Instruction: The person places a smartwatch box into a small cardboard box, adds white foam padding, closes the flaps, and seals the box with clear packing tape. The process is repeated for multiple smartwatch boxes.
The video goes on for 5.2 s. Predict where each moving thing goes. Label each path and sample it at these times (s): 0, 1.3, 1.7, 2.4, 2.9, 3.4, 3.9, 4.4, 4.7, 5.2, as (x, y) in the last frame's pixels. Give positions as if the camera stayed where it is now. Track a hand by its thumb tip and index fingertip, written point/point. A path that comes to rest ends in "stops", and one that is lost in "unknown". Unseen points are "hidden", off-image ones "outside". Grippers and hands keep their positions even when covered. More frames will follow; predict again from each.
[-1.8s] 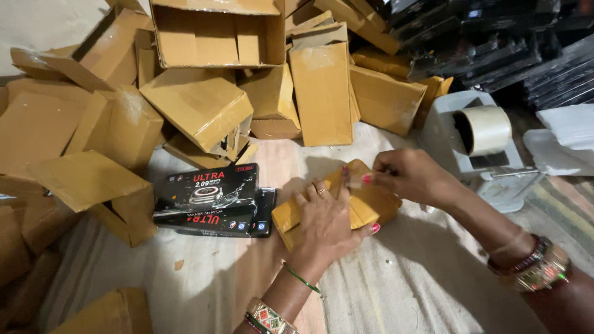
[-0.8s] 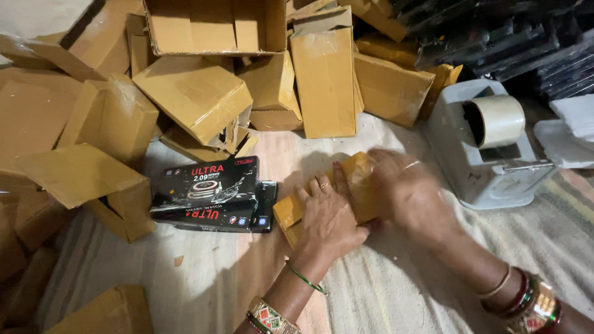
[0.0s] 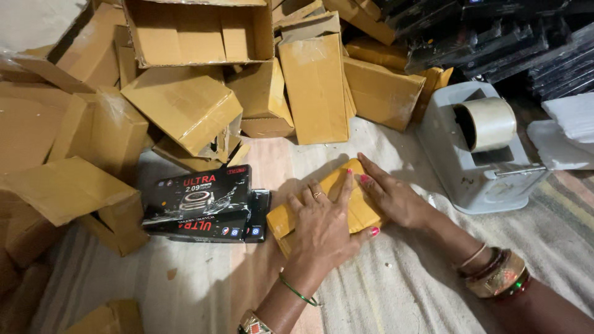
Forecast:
yellow-brown taped cardboard box: (329, 208) (330, 214) (337, 212) (345, 219) (344, 217) (347, 214) (338, 209) (348, 209) (345, 210) (344, 207)
left hand: (376, 233)/(347, 171) (373, 236)/(319, 165) (364, 251)/(320, 185) (363, 251)/(328, 187) (367, 248)/(328, 185) (367, 246)/(322, 183) (365, 245)/(321, 185) (360, 249)/(301, 175) (354, 246)/(292, 175) (354, 247)/(292, 179)
right hand: (363, 181)/(363, 156) (334, 190)/(331, 170) (332, 182)/(341, 177) (417, 202)/(433, 154) (542, 156)/(531, 151) (537, 209)/(536, 209) (371, 206)/(372, 201) (351, 201)/(362, 123) (315, 172)/(325, 130) (302, 181)/(309, 152)

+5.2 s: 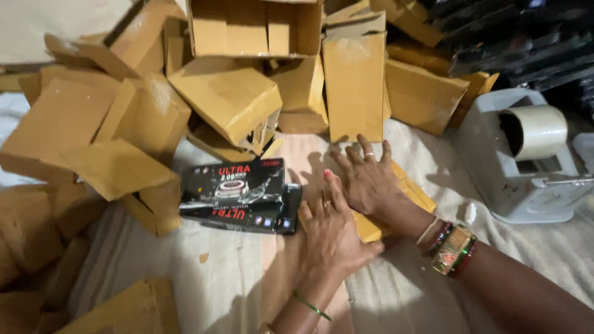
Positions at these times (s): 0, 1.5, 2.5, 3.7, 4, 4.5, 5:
yellow-brown taped cardboard box: (373, 204) (445, 231) (430, 234) (454, 251) (443, 245) (439, 240) (444, 248)
left hand: (383, 245)/(324, 173) (453, 219)/(441, 160) (464, 216)/(436, 187) (461, 226)/(454, 202) (449, 219)/(443, 195) (444, 208)/(431, 184) (446, 213)/(435, 187)
right hand: (331, 176)/(339, 148) (522, 171)/(498, 128) (471, 181)/(455, 168) (587, 161)/(583, 171) outside outside outside

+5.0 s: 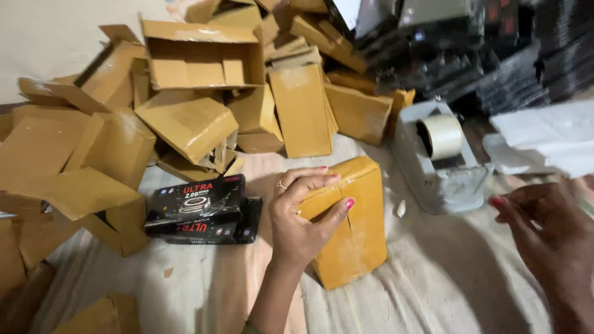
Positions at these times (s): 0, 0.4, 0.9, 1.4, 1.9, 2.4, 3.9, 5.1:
yellow-brown taped cardboard box: (345, 223) (346, 223) (346, 224) (345, 225) (344, 219) (322, 222) (338, 238) (337, 237)
left hand: (346, 196)/(333, 177) (345, 204)/(336, 180) (349, 200)/(328, 158) (345, 206)/(311, 146) (357, 200)/(332, 158) (305, 178)/(293, 164) (296, 196)/(288, 190) (292, 201)/(290, 192)
right hand: (497, 193)/(501, 189) (369, 198)/(374, 184) (357, 190)/(403, 84) (336, 199)/(324, 181) (341, 181)/(339, 168) (339, 199)/(349, 176) (477, 196)/(489, 194) (293, 163)/(311, 141)

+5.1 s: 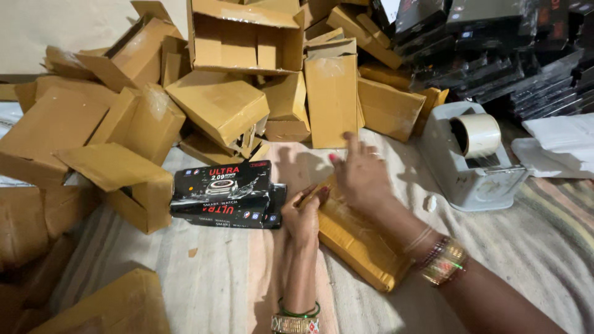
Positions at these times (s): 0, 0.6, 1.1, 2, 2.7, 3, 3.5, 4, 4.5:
yellow-brown taped cardboard box: (362, 234) (359, 235) (366, 232) (413, 233) (368, 216) (365, 213) (377, 231) (345, 228) (343, 249)
left hand: (319, 195)/(316, 186) (321, 187)/(318, 185) (333, 189)/(321, 186) (395, 251)/(340, 186) (372, 213)/(359, 183) (374, 208)/(363, 186) (370, 199)/(365, 188) (314, 188)/(310, 179) (287, 240)/(269, 221)
right hand: (329, 156)/(347, 135) (315, 186)/(326, 158) (382, 221)/(386, 184) (447, 231)/(417, 169) (370, 207)/(376, 180) (374, 192)/(381, 189) (385, 194)/(384, 190) (363, 242)/(373, 185) (387, 207)/(380, 194)

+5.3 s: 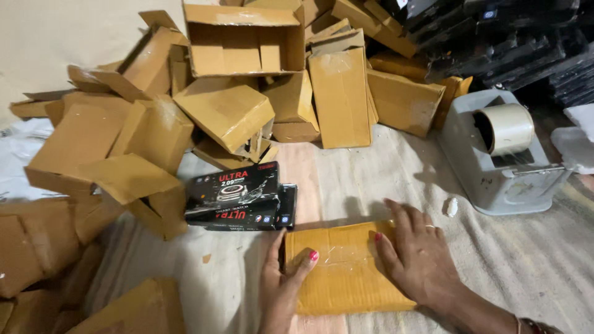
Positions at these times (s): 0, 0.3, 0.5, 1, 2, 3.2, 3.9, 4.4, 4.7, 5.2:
yellow-brown taped cardboard box: (347, 267) (339, 260) (359, 268) (361, 239) (340, 258) (108, 263) (122, 258) stops
open cardboard box with white foam: (139, 193) (139, 193) (139, 193) (139, 193) (139, 193) (139, 193) (118, 189) (264, 183) (375, 187) (364, 182)
sealed cardboard box with tape patch: (128, 312) (128, 312) (128, 312) (128, 312) (128, 312) (151, 315) (145, 313) (106, 333) (114, 320) (114, 320)
left hand: (313, 258)/(290, 232) (299, 276)/(274, 239) (288, 313)/(301, 287) (366, 224)/(336, 178) (228, 331)/(216, 315) outside outside (153, 314)/(123, 309) (241, 190)/(230, 177) (222, 194)/(191, 201)
right hand: (381, 241)/(391, 212) (397, 228)/(400, 196) (436, 232)/(418, 228) (323, 243)/(312, 191) (382, 289)/(337, 213) (135, 284)/(118, 245) (144, 191)/(138, 165) (319, 139)/(330, 144) (411, 141)/(413, 132) (394, 150)/(400, 135)

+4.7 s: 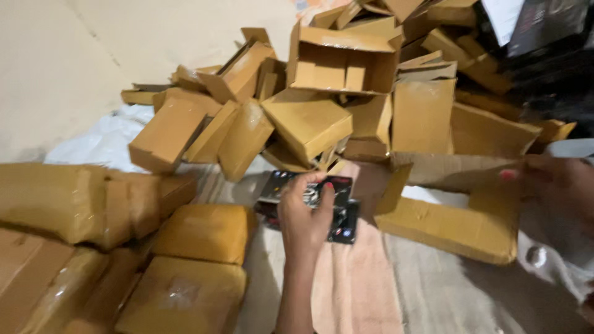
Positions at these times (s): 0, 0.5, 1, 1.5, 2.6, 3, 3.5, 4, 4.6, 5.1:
open cardboard box with white foam: (453, 212) (450, 204) (453, 180) (474, 177) stops
black Ultra smartwatch box: (306, 192) (302, 195) (313, 197) (333, 202) (412, 181) (417, 222) (389, 217) (410, 204) (407, 208) (404, 211)
left hand: (324, 189)/(316, 176) (290, 191)/(260, 193) (311, 198)/(274, 188) (320, 206)/(303, 182) (379, 196)/(372, 169) (353, 178)/(380, 171) (355, 190)/(381, 180) (378, 181)/(362, 157) (383, 190)/(362, 157) (377, 192)/(357, 160)
right hand: (502, 171)/(502, 163) (485, 177)/(492, 164) (433, 222)/(429, 183) (357, 241)/(346, 180) (430, 187)/(416, 175) (418, 212)/(412, 192) (395, 236)/(400, 194) (424, 217)/(403, 184) (416, 227)/(404, 188) (417, 227)/(400, 192)

